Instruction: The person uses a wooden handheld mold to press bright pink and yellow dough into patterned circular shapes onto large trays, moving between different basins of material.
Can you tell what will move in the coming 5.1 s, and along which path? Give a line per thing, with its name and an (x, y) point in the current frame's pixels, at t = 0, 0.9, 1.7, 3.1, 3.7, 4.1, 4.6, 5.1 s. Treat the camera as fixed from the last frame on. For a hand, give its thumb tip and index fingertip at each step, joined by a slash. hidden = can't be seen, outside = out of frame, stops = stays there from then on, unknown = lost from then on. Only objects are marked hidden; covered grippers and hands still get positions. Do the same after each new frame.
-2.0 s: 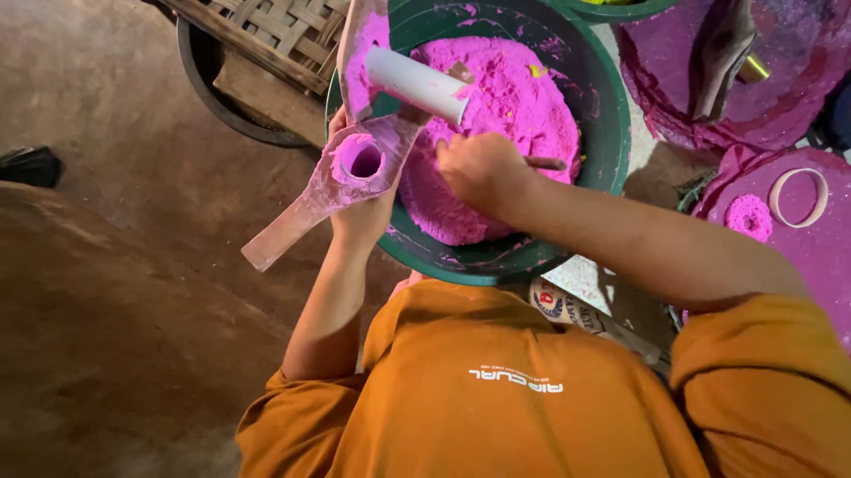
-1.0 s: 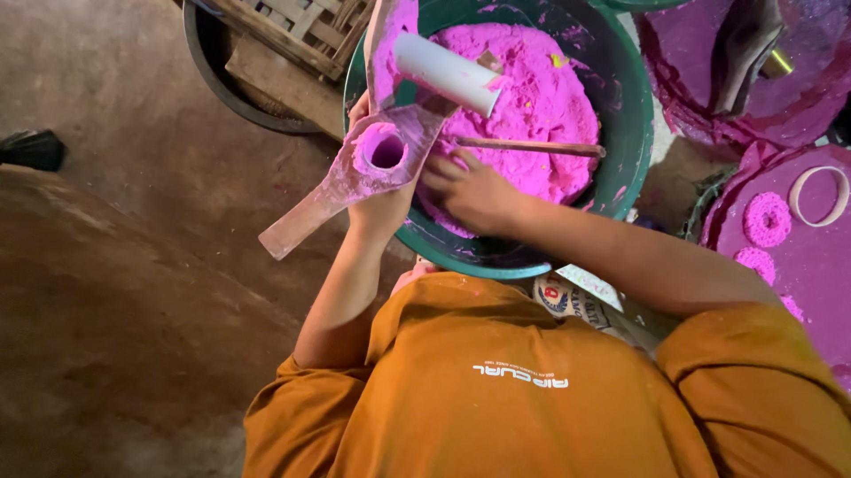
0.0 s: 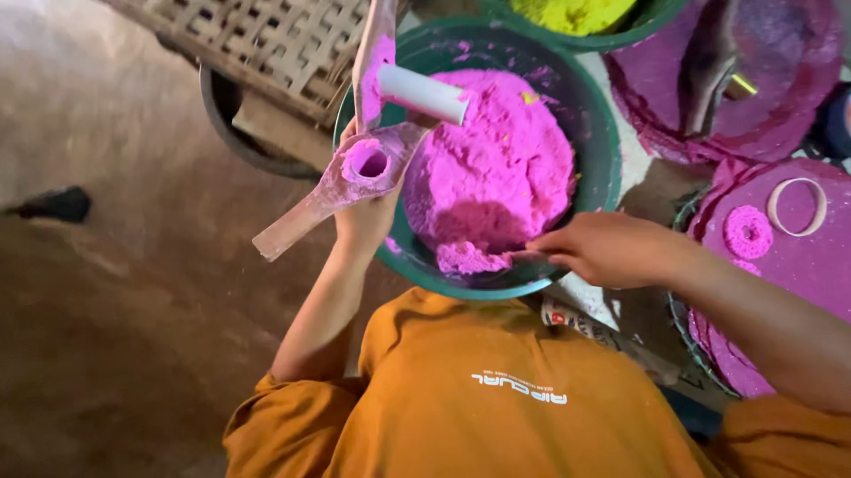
wooden mold with brass barrel: (366, 167) (404, 129) (417, 121) (418, 129) (586, 212) (685, 291) (799, 297) outside
wooden press handle with white plunger: (375, 74) (464, 37) (478, 17) (441, 11) (784, 150) outside outside outside
wooden stick smeared with pink dough: (543, 254) (605, 180) (558, 192) (510, 175) (522, 205) (529, 223) stops
round tray with pink mesh liners: (791, 266) (791, 266) (791, 266) (791, 266) (791, 266) (791, 266) (791, 266) (738, 259)
left hand: (408, 153)/(389, 124) (456, 144)/(446, 98) (443, 114)/(437, 64) (435, 122)/(425, 83) (594, 257)/(618, 223) (711, 344)/(706, 315) outside (706, 156)/(692, 150)
right hand: (556, 263)/(529, 253) (628, 201)/(612, 178) (551, 208)/(538, 177) (508, 191)/(508, 156) (776, 223)/(795, 92) outside outside/(844, 324) (843, 406)/outside

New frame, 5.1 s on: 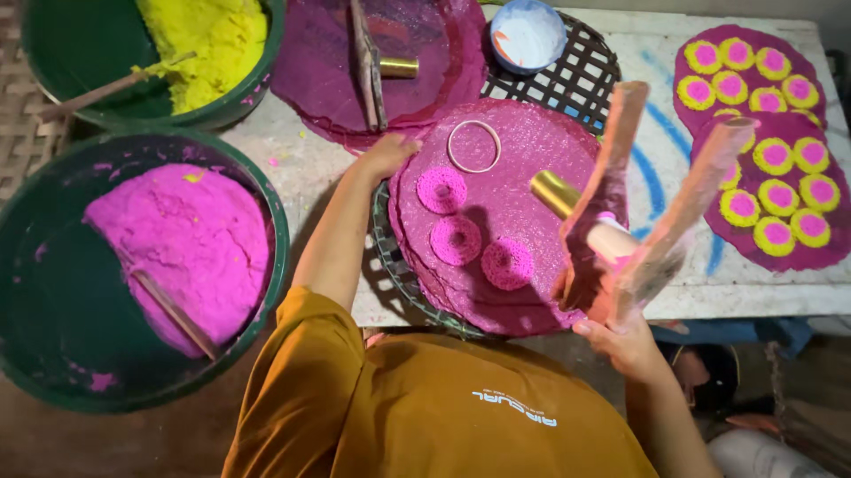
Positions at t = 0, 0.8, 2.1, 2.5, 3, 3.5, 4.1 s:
wooden mold with brass barrel: (585, 223) (550, 209) (459, 206) (438, 200) (550, 190) (636, 228) (614, 220)
wooden press handle with white plunger: (649, 263) (618, 243) (491, 177) (472, 174) (607, 176) (692, 252) (668, 233)
pale plastic ring: (473, 146) (440, 204) (430, 204) (430, 204) (430, 204) (459, 164) (455, 183)
left hand: (422, 144)/(418, 142) (437, 255)/(449, 218) (383, 121)/(398, 112) (352, 89)/(376, 94) (438, 192)/(439, 130) (456, 206)/(445, 121) (431, 218)/(444, 211)
right hand: (578, 327)/(590, 272) (561, 308)/(544, 265) (535, 193)/(536, 254) (508, 197)/(509, 243) (640, 212)/(580, 239) (706, 299)/(609, 280) (686, 282)/(597, 267)

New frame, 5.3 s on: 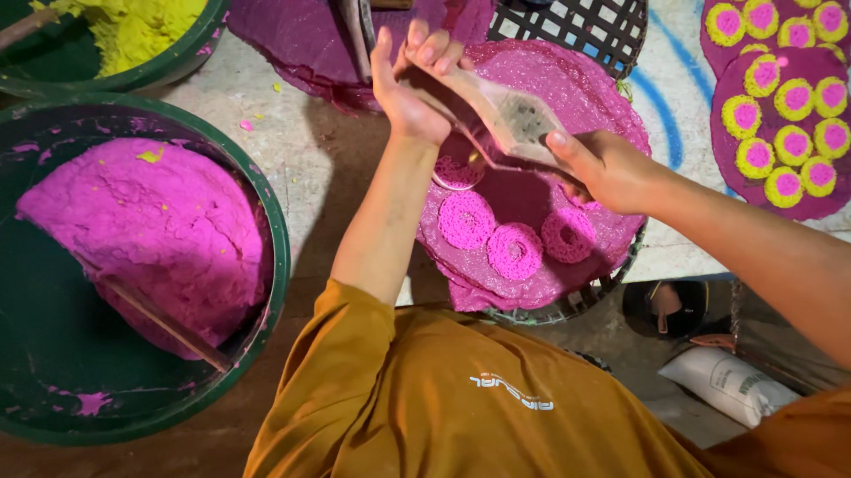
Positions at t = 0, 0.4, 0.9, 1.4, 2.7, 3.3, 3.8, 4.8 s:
wooden mold with brass barrel: (485, 150) (458, 152) (525, 104) (634, 154) (469, 453) outside outside outside
wooden press handle with white plunger: (519, 122) (485, 127) (564, 89) (680, 163) (537, 455) (219, 261) outside outside
wooden stick smeared with pink dough: (162, 320) (162, 320) (162, 320) (162, 320) (162, 320) (146, 300) (132, 283) (124, 321)
pale plastic ring: (456, 162) (456, 162) (456, 162) (462, 163) (515, 199) stops
left hand: (378, 28)/(410, 48) (346, 14)/(379, 41) (453, 57)/(465, 54) (476, 189)/(456, 121) (472, 445)/(487, 393) outside/(22, 390) outside outside
right hand: (551, 134)/(556, 183) (521, 143)/(528, 190) (602, 128)/(579, 163) (687, 226)/(611, 212) (587, 472)/(578, 393) (232, 198)/(216, 209) (161, 296)/(140, 266) (146, 342)/(148, 326)

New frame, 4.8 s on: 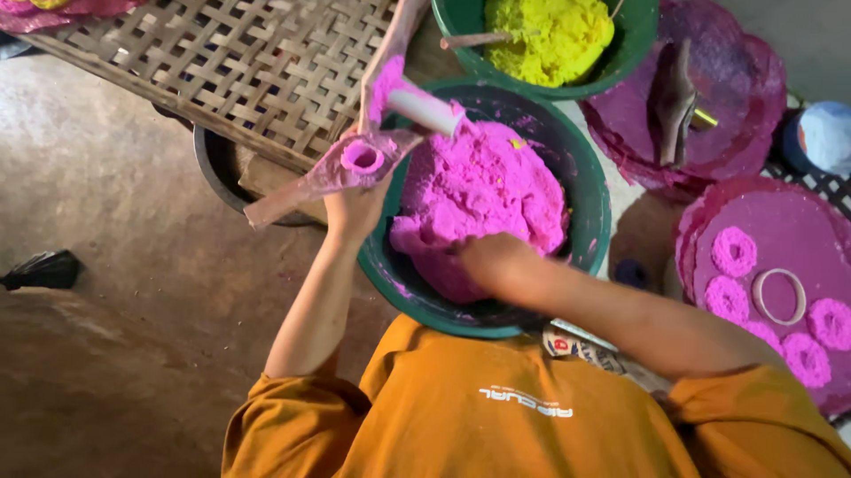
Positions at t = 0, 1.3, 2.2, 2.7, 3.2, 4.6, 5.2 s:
wooden mold with brass barrel: (358, 162) (422, 160) (458, 187) (449, 196) (397, 171) (636, 275) outside
wooden press handle with white plunger: (383, 80) (471, 60) (541, 119) (533, 129) (442, 63) outside outside
wooden stick smeared with pink dough: (463, 246) (504, 219) (637, 192) (638, 204) (542, 192) (460, 232) (460, 232)
left hand: (397, 161)/(380, 137) (454, 151)/(426, 87) (490, 199)/(478, 139) (482, 209)/(476, 178) (432, 173)/(418, 128) (654, 324)/(676, 274) outside
right hand: (465, 268)/(457, 258) (515, 237)/(508, 192) (545, 211)/(537, 197) (563, 221)/(559, 203) (553, 216)/(537, 177) outside outside

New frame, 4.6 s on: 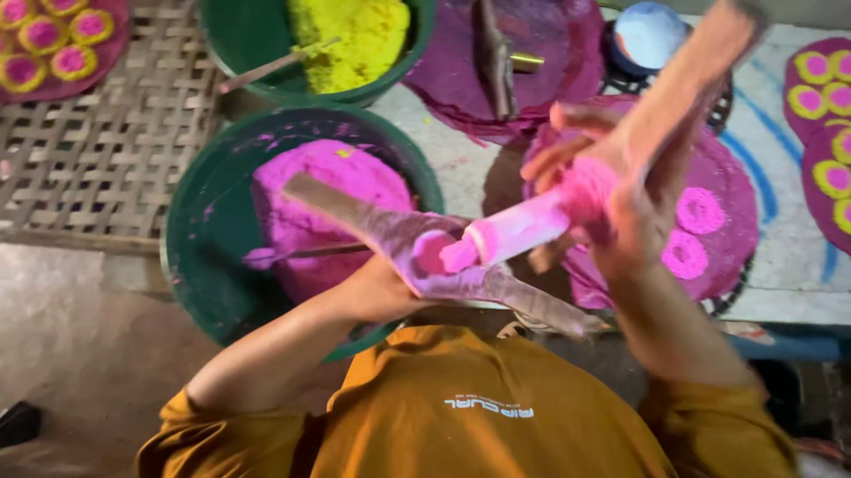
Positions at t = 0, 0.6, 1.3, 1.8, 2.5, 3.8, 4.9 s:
wooden mold with brass barrel: (431, 256) (676, 238) (787, 162) (737, 236) (672, 171) (777, 173) outside
wooden press handle with white plunger: (625, 173) (776, 221) outside (816, 205) (714, 140) outside outside
round tray with pink mesh liners: (645, 206) (645, 206) (645, 206) (645, 206) (645, 206) (645, 206) (592, 212)
left hand: (461, 296)/(466, 242) (688, 278)/(706, 232) (607, 217)/(625, 188) (679, 146)/(726, 103) (601, 74)/(624, 64) (690, 131)/(692, 93) (526, 143)/(520, 134)
right hand: (574, 216)/(568, 109) (824, 269)/(844, 146) outside/(786, 214) outside/(754, 269) (760, 165)/(720, 207) outside/(805, 223) outside/(840, 254)

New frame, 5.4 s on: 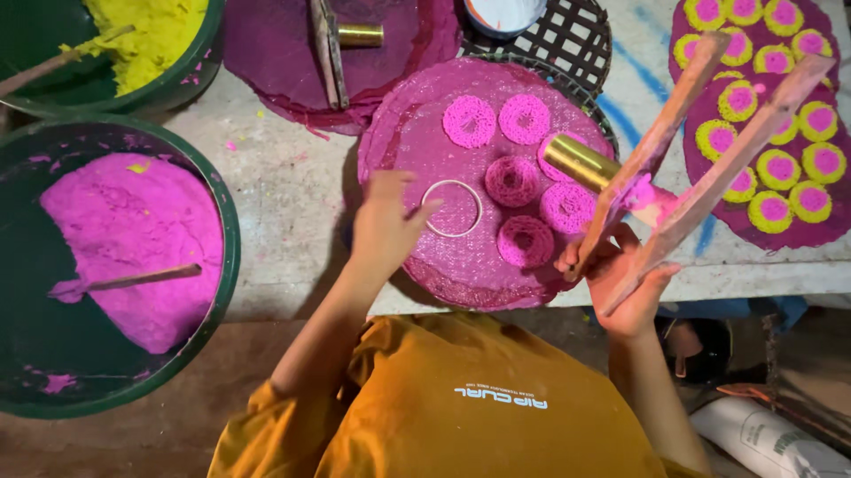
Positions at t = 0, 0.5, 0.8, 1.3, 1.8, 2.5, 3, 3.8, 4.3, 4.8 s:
wooden mold with brass barrel: (620, 189) (603, 199) (551, 183) (458, 159) (448, 157) (464, 150) (612, 169) (478, 214) (461, 221) (446, 210)
wooden press handle with white plunger: (689, 212) (669, 231) (604, 193) (492, 120) (474, 127) (498, 127) (654, 189) (513, 182) (478, 190) (462, 179)
pale plastic ring: (451, 208) (443, 176) (443, 171) (443, 171) (443, 171) (443, 171) (453, 171) (453, 222) stops
left hand: (430, 206)/(408, 180) (422, 159)/(415, 154) (432, 128)/(425, 118) (364, 52)/(390, 53) (364, 76)/(382, 77) (391, 75)/(420, 73) (461, 207)/(430, 120) (356, 100)/(404, 112) (338, 139)/(372, 154) (321, 123)/(355, 142)
right hand: (688, 272)/(601, 235) (651, 291)/(587, 232) (625, 247)/(552, 220) (532, 136)/(543, 204) (498, 137)/(530, 192) (535, 139)/(552, 186) (676, 229)/(597, 222) (557, 198)/(560, 252) (517, 201)/(542, 243) (496, 193)/(502, 202)

